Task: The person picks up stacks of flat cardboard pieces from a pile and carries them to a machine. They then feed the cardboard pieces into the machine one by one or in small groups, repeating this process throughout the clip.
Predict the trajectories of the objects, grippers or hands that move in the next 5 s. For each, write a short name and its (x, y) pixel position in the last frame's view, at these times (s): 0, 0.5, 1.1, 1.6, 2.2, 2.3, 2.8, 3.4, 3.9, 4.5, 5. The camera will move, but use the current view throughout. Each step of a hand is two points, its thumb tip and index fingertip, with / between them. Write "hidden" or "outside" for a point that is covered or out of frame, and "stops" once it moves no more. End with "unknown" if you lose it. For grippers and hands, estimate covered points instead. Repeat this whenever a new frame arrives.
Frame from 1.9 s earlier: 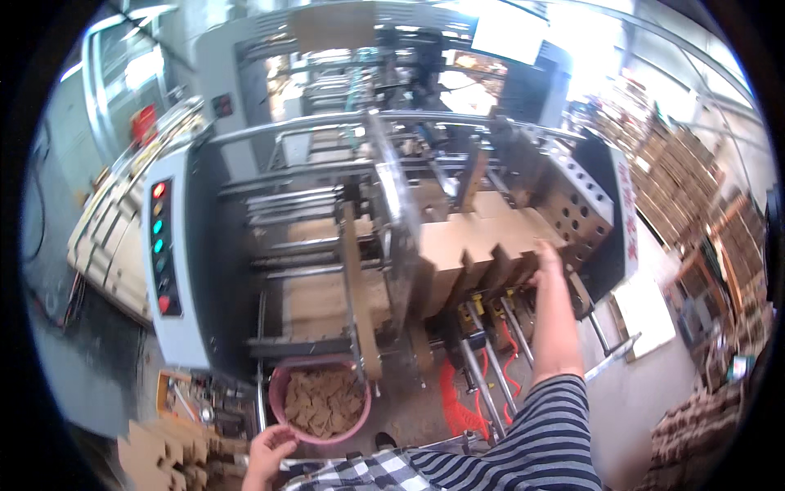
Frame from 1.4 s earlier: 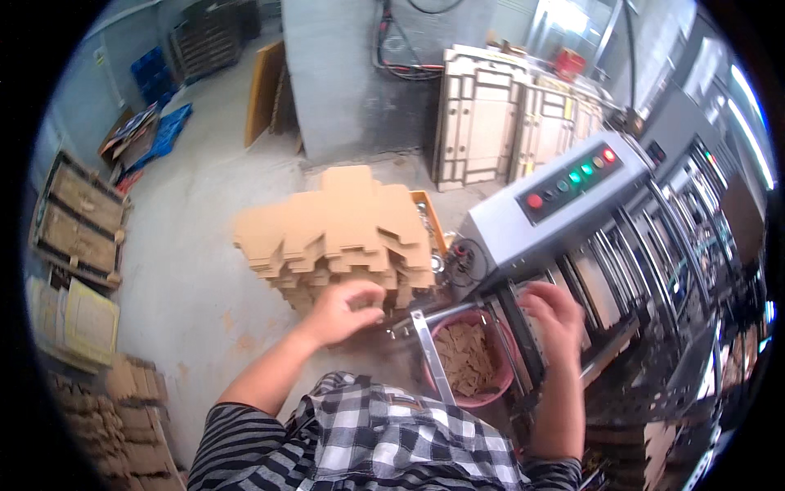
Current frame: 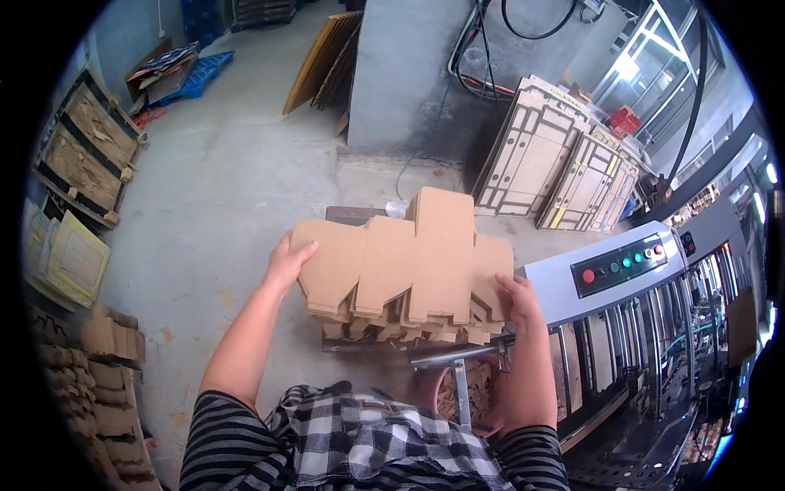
stack of flat brown cardboard blanks: (405, 264) (411, 259) (412, 246) (428, 240) (533, 263) (560, 276) (631, 325) (685, 454) outside outside outside
left hand: (314, 244)/(306, 230) (311, 267)/(292, 210) (322, 249)/(299, 191) (405, 249)/(402, 204) (491, 282)/(481, 223) (516, 270)/(505, 177) (579, 297)/(604, 239) (703, 420)/(754, 314) (607, 433)/(639, 405) (532, 407)/(553, 393) (519, 409)/(537, 397)
right hand: (499, 276)/(497, 275) (504, 294)/(519, 264) (496, 287)/(504, 267) (505, 277)/(516, 255) (548, 315)/(563, 298) (556, 330)/(573, 313) (609, 401)/(639, 388) outside outside outside outside

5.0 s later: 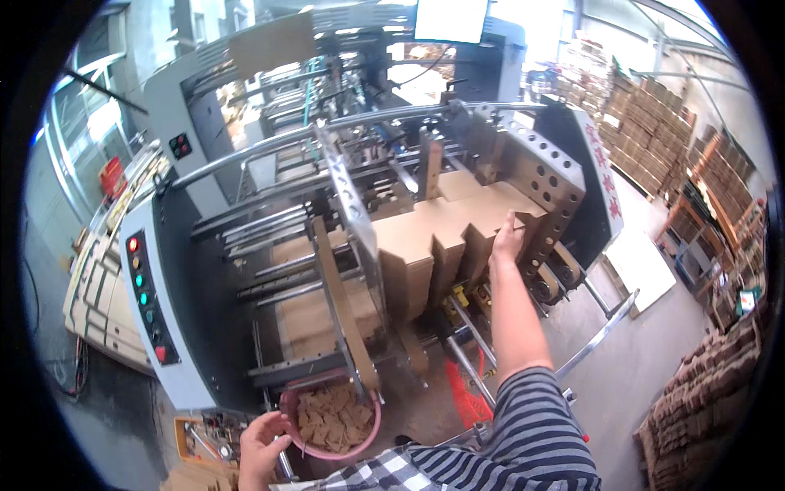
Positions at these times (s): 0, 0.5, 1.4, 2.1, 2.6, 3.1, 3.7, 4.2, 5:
stack of flat brown cardboard blanks: (456, 218) (474, 222) hidden hidden hidden hidden hidden hidden hidden
left hand: (289, 440)/(277, 414) (288, 468)/(270, 445) outside outside unknown
right hand: (506, 208)/(517, 223) (504, 145)/(492, 135) (201, 431)/(214, 412) (198, 426)/(205, 421) (198, 427)/(202, 420) (213, 440)/(190, 419) (223, 440)/(181, 424) (215, 445)/(183, 428) (206, 465)/(179, 460)

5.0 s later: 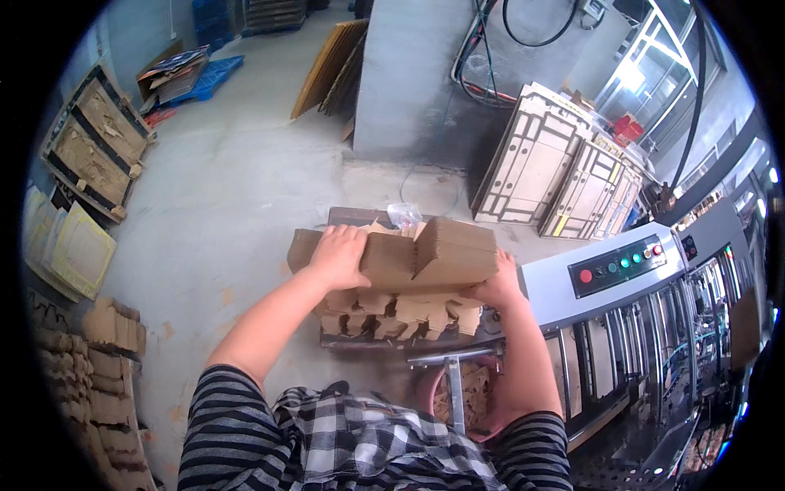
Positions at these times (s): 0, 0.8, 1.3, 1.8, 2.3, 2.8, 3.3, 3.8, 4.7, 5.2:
stack of flat brown cardboard blanks: (399, 258) (399, 258) (399, 257) (432, 258) (524, 274) (609, 334) (638, 359) (627, 366) (624, 399) (626, 404)
left hand: (365, 282)/(362, 234) (346, 277)/(346, 229) (351, 281)/(349, 231) (370, 286)/(368, 229) (453, 292)/(465, 196) (587, 319)/(624, 251) (620, 359)/(649, 298) (617, 351)/(647, 308) (692, 353)/(707, 315) (630, 389)/(663, 351)
right hand: (467, 290)/(471, 255) (492, 280)/(503, 277) (464, 302)/(469, 302) (448, 305)/(441, 286) (520, 337)/(540, 312) (566, 393)/(601, 376) (597, 404)/(627, 398) (573, 411)/(595, 396) (577, 448)/(598, 425) (580, 455)/(607, 443)

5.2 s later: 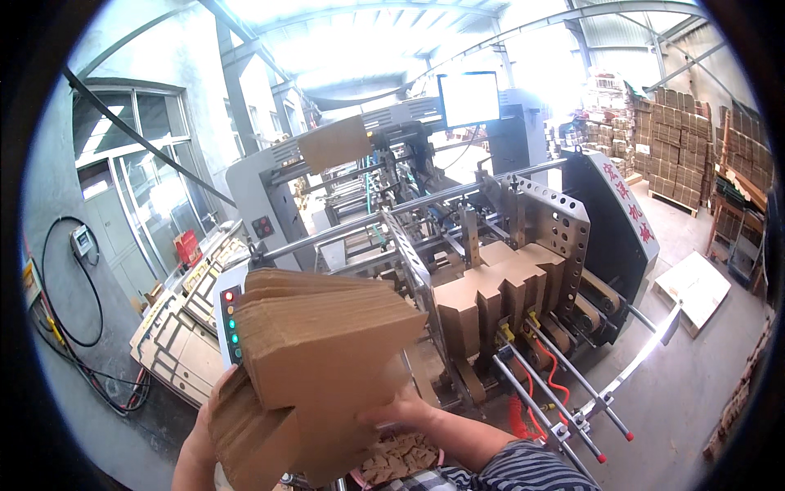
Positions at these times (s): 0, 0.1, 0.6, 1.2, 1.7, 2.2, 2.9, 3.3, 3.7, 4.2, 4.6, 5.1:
stack of flat brown cardboard blanks: (313, 368) (307, 370) (315, 375) (465, 252) (497, 240) (492, 264) stops
left hand: (246, 416)/(228, 366) (213, 404)/(212, 360) (212, 428)/(175, 351) (265, 356)/(247, 279) (357, 429)/(352, 402) (356, 462)/(353, 443) (374, 464)/(372, 448) (374, 472)/(370, 455) (397, 464)/(393, 444) outside/(415, 481) outside outside/(483, 488)
right hand: (364, 416)/(356, 382) (361, 419)/(354, 379) (369, 399)/(360, 367) (565, 255)/(546, 239) (548, 236)/(544, 238) (537, 258)/(534, 281) (537, 290)/(547, 287) (536, 295)/(540, 298) (558, 278)/(561, 275) (500, 484)/(492, 481) outside/(512, 490) outside/(457, 490)

